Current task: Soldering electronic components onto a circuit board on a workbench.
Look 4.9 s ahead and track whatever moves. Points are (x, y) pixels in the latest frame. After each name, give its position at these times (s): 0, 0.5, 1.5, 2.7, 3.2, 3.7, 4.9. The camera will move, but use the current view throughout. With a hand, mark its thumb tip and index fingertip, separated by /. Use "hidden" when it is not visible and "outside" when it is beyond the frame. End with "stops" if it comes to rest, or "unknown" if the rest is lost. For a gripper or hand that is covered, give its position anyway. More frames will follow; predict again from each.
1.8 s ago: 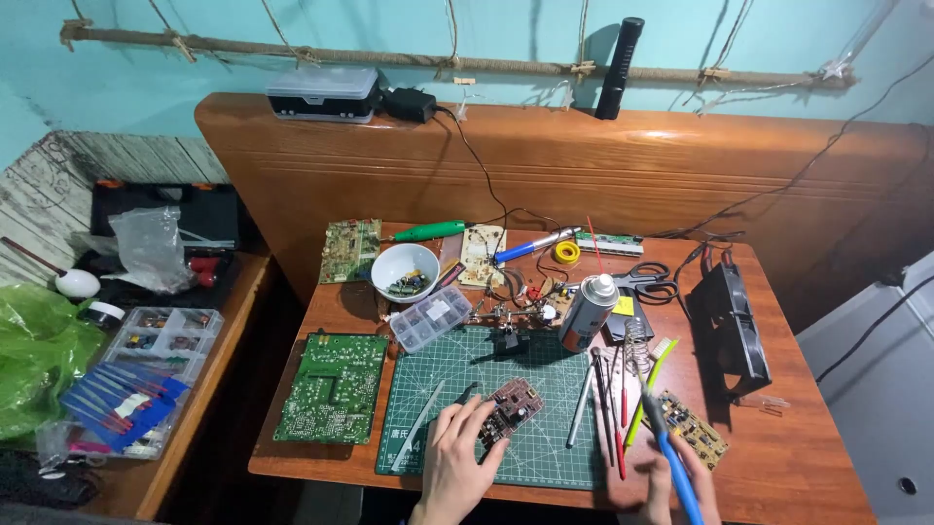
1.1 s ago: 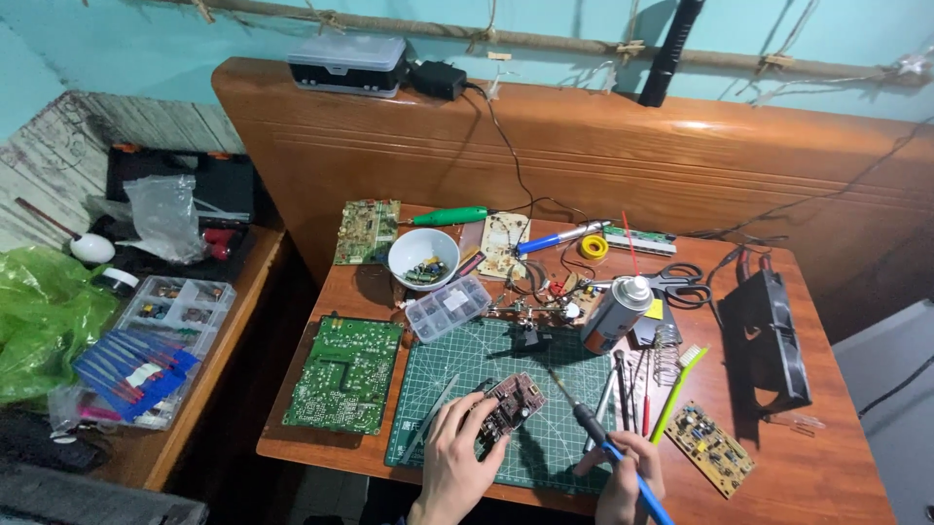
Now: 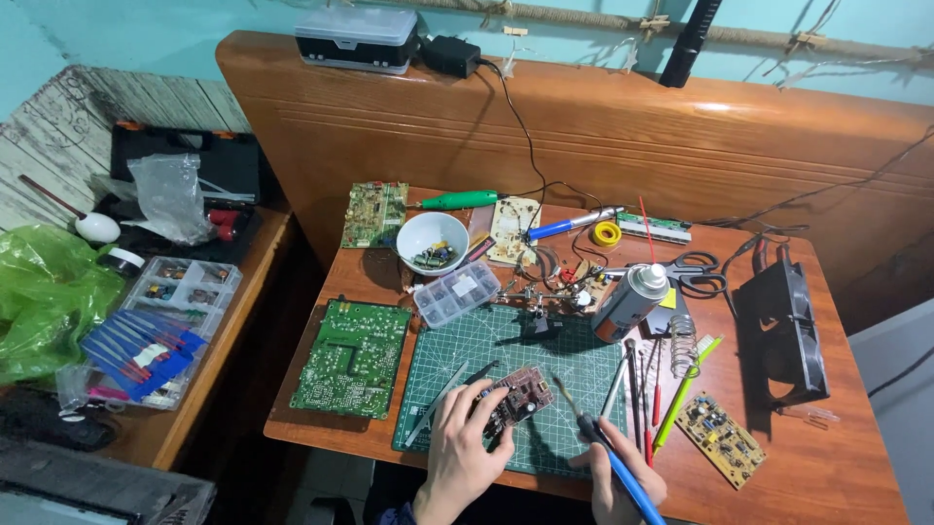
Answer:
blue-handled soldering iron: (604, 446) (600, 450) (591, 469) (591, 468) (589, 469) (589, 468) (582, 473)
right hand: (594, 441)/(603, 415) (603, 445)/(601, 429) (593, 457)/(596, 469) (592, 457)/(595, 467) (588, 457)/(592, 468) (591, 456)/(593, 471) (578, 459)/(583, 479)

